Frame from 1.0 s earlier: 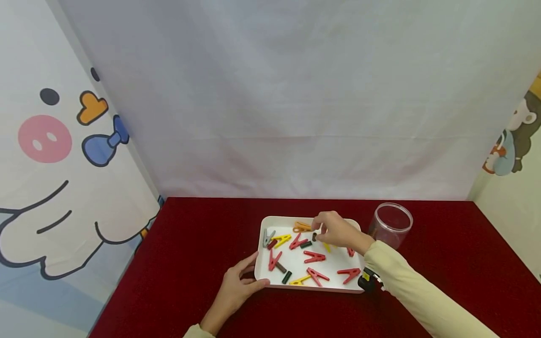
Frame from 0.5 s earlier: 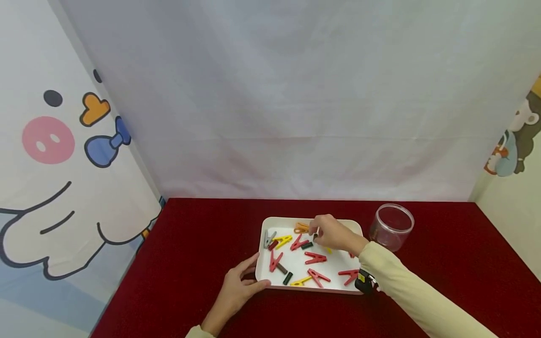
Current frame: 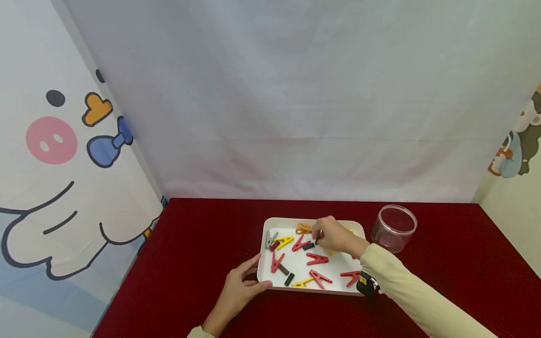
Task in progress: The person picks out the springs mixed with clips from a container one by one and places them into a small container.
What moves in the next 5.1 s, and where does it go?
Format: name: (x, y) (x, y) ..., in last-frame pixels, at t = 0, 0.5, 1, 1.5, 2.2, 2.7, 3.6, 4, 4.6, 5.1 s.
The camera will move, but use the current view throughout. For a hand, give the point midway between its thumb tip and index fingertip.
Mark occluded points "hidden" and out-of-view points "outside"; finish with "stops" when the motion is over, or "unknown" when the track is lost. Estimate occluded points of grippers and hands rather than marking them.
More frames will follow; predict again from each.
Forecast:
small brown spring: (318, 240) (322, 239) (326, 238) (327, 237) (337, 235) (340, 233) (351, 230) (357, 227) (365, 222) (371, 220)
right hand: (310, 237) (315, 237) (319, 236) (321, 234) (330, 231) (334, 230) (346, 227) (351, 224) (360, 220) (365, 219)

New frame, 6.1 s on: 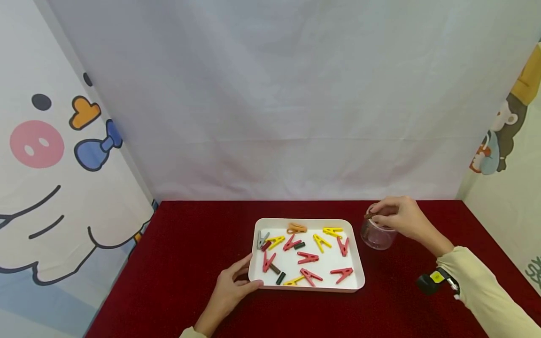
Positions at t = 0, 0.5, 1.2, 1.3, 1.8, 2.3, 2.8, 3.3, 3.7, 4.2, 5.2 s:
small brown spring: (369, 216) (374, 215) (372, 235) stops
right hand: (363, 214) (366, 213) (370, 213) (370, 213) (371, 213) (372, 213) (371, 213) (366, 215) (360, 216) (353, 219) (339, 227)

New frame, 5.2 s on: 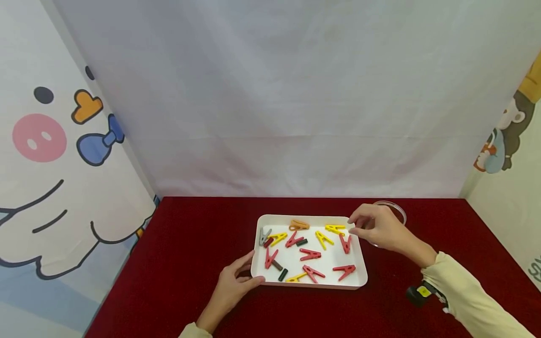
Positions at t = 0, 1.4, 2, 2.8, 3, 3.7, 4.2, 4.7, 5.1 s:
right hand: (342, 225) (324, 236) (316, 241) (308, 244) (305, 246) (295, 253) (290, 256) (285, 261) (281, 265)

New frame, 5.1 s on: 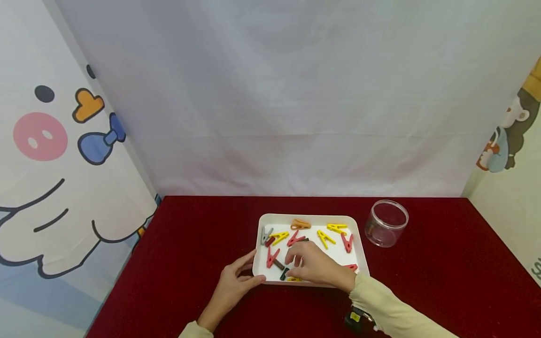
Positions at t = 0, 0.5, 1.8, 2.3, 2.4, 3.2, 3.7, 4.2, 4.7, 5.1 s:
small dark green spring: (284, 274) (285, 273) (286, 269) (287, 267) (288, 266) (291, 265) (296, 260) (300, 258) (303, 257) (304, 257)
right hand: (283, 264) (279, 266) (280, 266) (280, 265) (281, 264) (285, 261) (290, 257) (293, 255) (295, 254) (297, 253)

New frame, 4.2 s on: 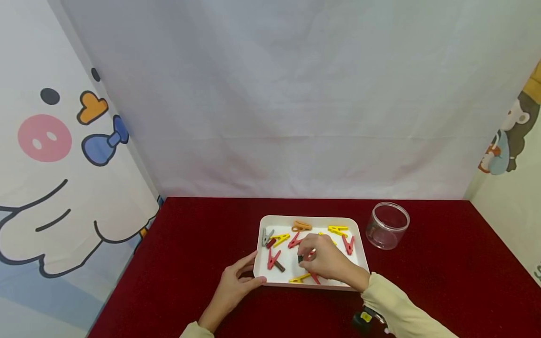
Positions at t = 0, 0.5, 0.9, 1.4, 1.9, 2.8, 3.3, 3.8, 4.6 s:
small dark green spring: (301, 259) (304, 258) (305, 258) (309, 256) (313, 253) (319, 251) (324, 249) (327, 248) (334, 245)
right hand: (294, 256) (297, 255) (299, 254) (301, 253) (305, 250) (311, 249) (316, 247) (319, 245) (325, 242)

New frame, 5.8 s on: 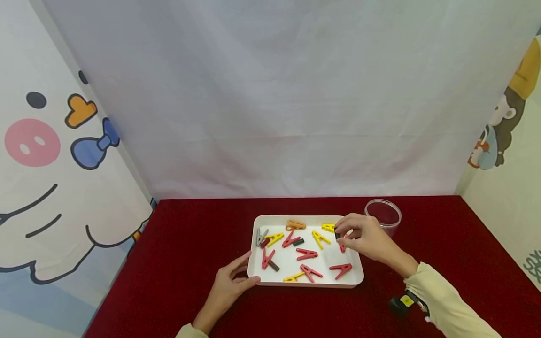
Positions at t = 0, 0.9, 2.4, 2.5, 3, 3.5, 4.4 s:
small dark green spring: (337, 235) (350, 229) (368, 220) (370, 219) (376, 215) (380, 214) (374, 234)
right hand: (330, 233) (341, 228) (358, 219) (359, 218) (365, 214) (368, 212) (371, 210)

